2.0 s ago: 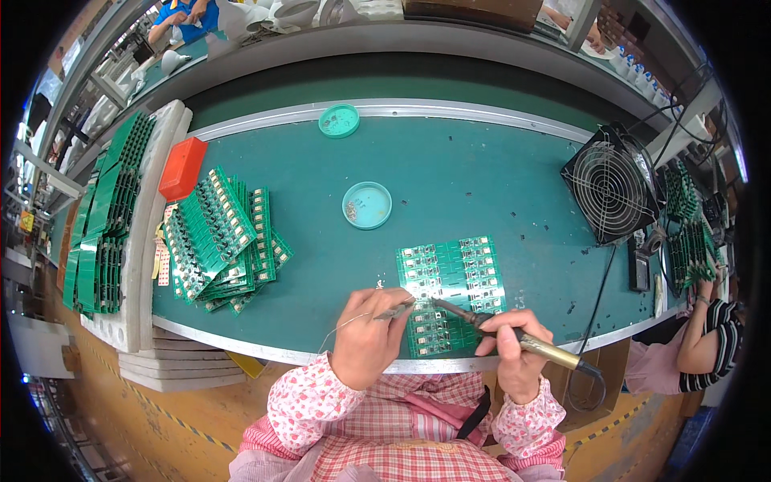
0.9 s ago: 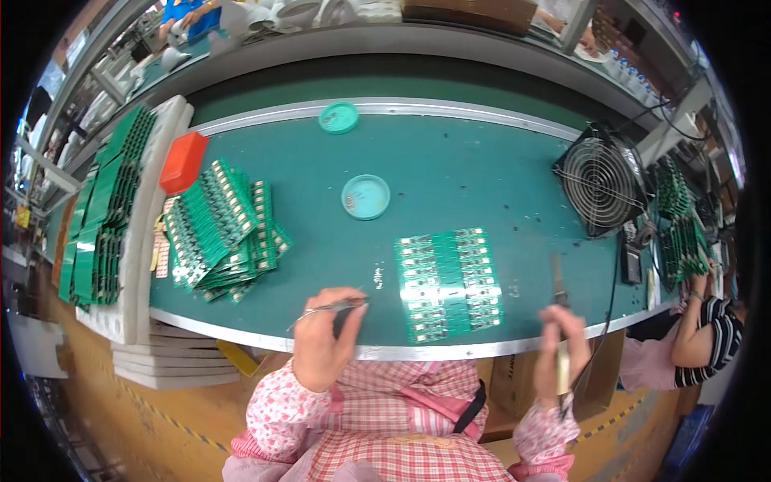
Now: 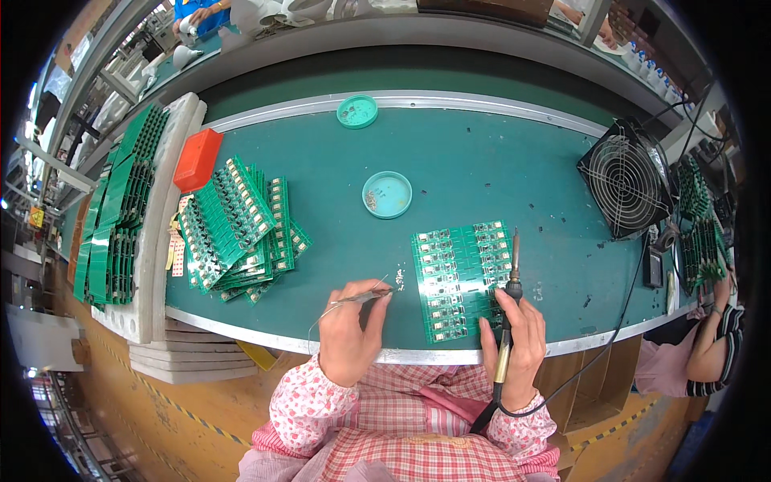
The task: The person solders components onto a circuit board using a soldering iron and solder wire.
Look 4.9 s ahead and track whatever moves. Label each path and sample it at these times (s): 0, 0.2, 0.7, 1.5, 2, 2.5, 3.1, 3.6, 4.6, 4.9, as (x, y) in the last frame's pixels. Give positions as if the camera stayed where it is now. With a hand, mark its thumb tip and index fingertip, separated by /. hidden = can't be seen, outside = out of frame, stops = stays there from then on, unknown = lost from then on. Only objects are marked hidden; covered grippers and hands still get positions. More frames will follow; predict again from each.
soldering iron: (510, 313) (509, 313) (509, 313) (508, 316) (509, 317) (507, 359) (501, 358) (501, 352) (491, 356) (483, 358)
metal tweezers: (365, 296) (365, 296) (367, 294) (407, 299) stops
solder wire: (333, 307) (333, 307) (334, 308) (365, 307) stops
left hand: (381, 299)/(380, 289) (382, 299)/(380, 289) (383, 298)/(382, 289) (417, 304)/(418, 296) (419, 305)/(422, 295) stops
right hand: (486, 323)/(500, 294) (486, 323)/(500, 294) (486, 323)/(500, 294) (487, 324)/(500, 296) (487, 326)/(502, 299) (491, 365)/(497, 349) (479, 362)/(488, 348) (478, 344)/(482, 335) (462, 350)/(470, 333) (459, 352)/(466, 336)

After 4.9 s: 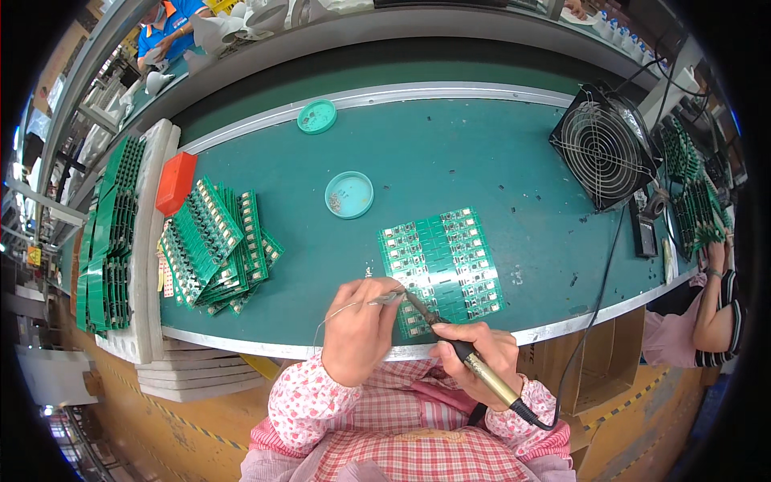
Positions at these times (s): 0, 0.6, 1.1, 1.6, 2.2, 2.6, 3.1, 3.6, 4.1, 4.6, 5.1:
soldering iron: (463, 348) (484, 326) (463, 317) (495, 309) (497, 321) (494, 317) (493, 320) (494, 320) (496, 320) (506, 328) (505, 329)
metal tweezers: (385, 298) (364, 294) (404, 335) (372, 325) (352, 303) (339, 289) (340, 296) (343, 298) (345, 294) (374, 309) (378, 313)
solder wire: (345, 307) (329, 303) (363, 325) (338, 326) (327, 306) (314, 298) (314, 305) (314, 307) (316, 304) (340, 314) (343, 318)
left hand: (394, 300)/(397, 288) (378, 299)/(378, 287) (401, 343)/(408, 329) (382, 329)/(381, 316) (367, 307)/(364, 295) (362, 294)/(357, 283) (355, 295)/(353, 285) (357, 297)/(357, 288) (357, 295)/(357, 288) (390, 310)/(391, 299) (393, 311)/(395, 301)
right hand: (437, 344)/(443, 328) (467, 331)/(468, 314) (443, 322)/(438, 317) (476, 308)/(478, 298) (481, 313)/(484, 296) (473, 314)/(479, 297) (471, 317)/(478, 299) (472, 317)/(480, 300) (475, 318)/(483, 301) (485, 325)/(499, 308) (487, 329)/(498, 311)

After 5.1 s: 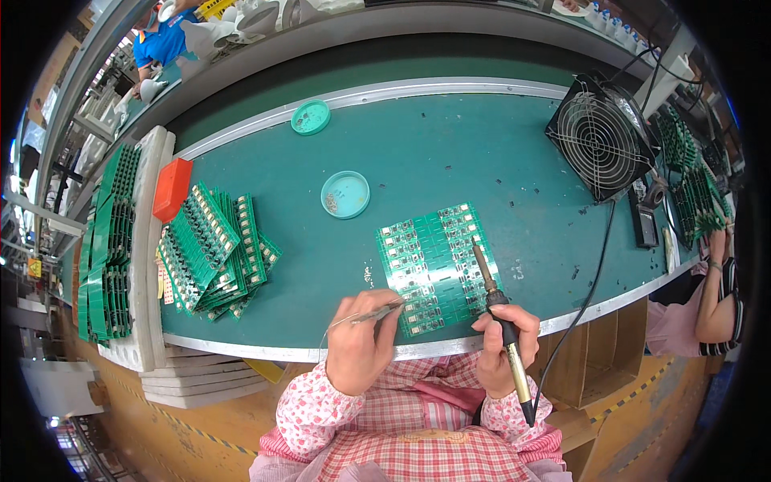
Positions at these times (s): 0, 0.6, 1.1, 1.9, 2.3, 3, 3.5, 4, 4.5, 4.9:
soldering iron: (506, 325) (500, 355) (495, 352) (487, 342) (479, 348) (476, 352) (495, 349) (486, 344) (485, 336) (510, 341)
right hand: (488, 326)/(498, 307) (491, 365)/(494, 344) (484, 363)/(486, 343) (468, 335)/(469, 331) (456, 343)/(461, 339) (450, 347)/(458, 337) (473, 346)/(477, 338) (462, 340)/(467, 334) (464, 337)/(466, 330) (501, 339)/(500, 331)

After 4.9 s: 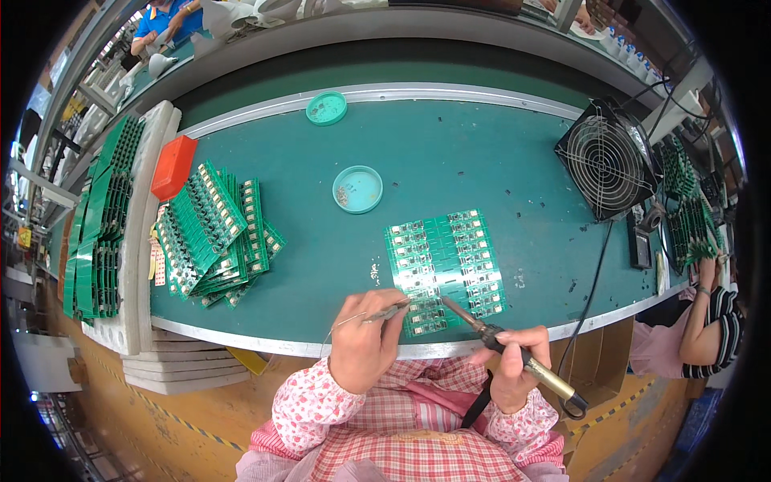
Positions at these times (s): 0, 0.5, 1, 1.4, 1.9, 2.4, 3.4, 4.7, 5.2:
soldering iron: (510, 347) (501, 351) (489, 344) (480, 353) (505, 347) (476, 295) (495, 298) (501, 330) (489, 360)
metal tweezers: (387, 311) (387, 311) (386, 312) (386, 312) (386, 312) (357, 308) (346, 293) hidden (388, 306)
solder wire: (347, 318) (347, 318) (347, 318) (347, 318) (346, 319) (326, 316) (315, 303) hidden (352, 313)
green circuit board panel: (445, 271) (445, 271) (445, 271) (445, 271) (445, 271) (442, 263) (447, 256) stops
right hand: (502, 345)/(500, 337) (496, 351)/(493, 340) (475, 336)/(475, 334) (460, 344)/(464, 338) (486, 340)/(487, 335) (449, 314)/(466, 275) (472, 304)/(486, 279) (482, 322)/(496, 309) (471, 360)/(482, 349)

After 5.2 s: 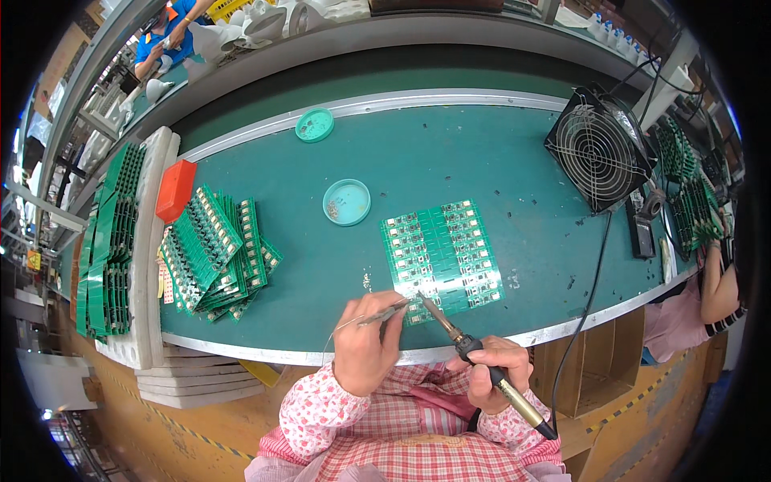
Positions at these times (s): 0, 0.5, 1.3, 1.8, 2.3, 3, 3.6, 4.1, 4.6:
soldering iron: (483, 363) (479, 363) (481, 351) (473, 354) (493, 335) (483, 353) (476, 353) (496, 349) (496, 352)
right hand: (465, 364)/(475, 353) (461, 365)/(470, 354) (458, 344)/(465, 339) (450, 347)/(459, 340) (473, 332)/(479, 320) (459, 341)/(464, 335) (451, 346)/(460, 342) (482, 343)/(485, 335) (478, 349)/(483, 340)

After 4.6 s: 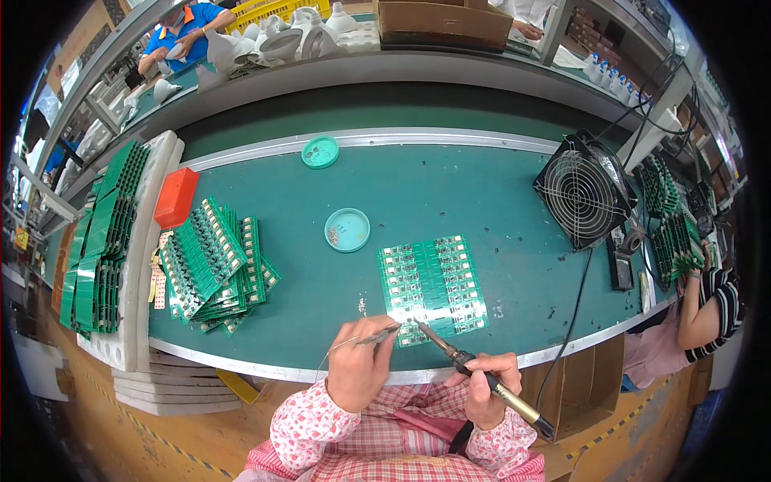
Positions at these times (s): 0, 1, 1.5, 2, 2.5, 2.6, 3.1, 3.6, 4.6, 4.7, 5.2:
soldering iron: (481, 375) (472, 372) (462, 376) (479, 373) (468, 363) (456, 356) (462, 359) (496, 339) stops
metal tweezers: hidden hidden (380, 337) (379, 339) (370, 349) (385, 372) (362, 384) (328, 322) (338, 320) stops
solder wire: hidden hidden (343, 344) (344, 346) (336, 352) (344, 367) (323, 372) (302, 329) (310, 329) stops
right hand: (464, 371)/(468, 363) (456, 365)/(458, 359) (443, 370)/(449, 363) (467, 365)/(468, 359) (448, 365)/(450, 351) (427, 367)/(432, 354) (436, 374)/(439, 365) (473, 345)/(479, 335) (469, 353)/(474, 343) stops

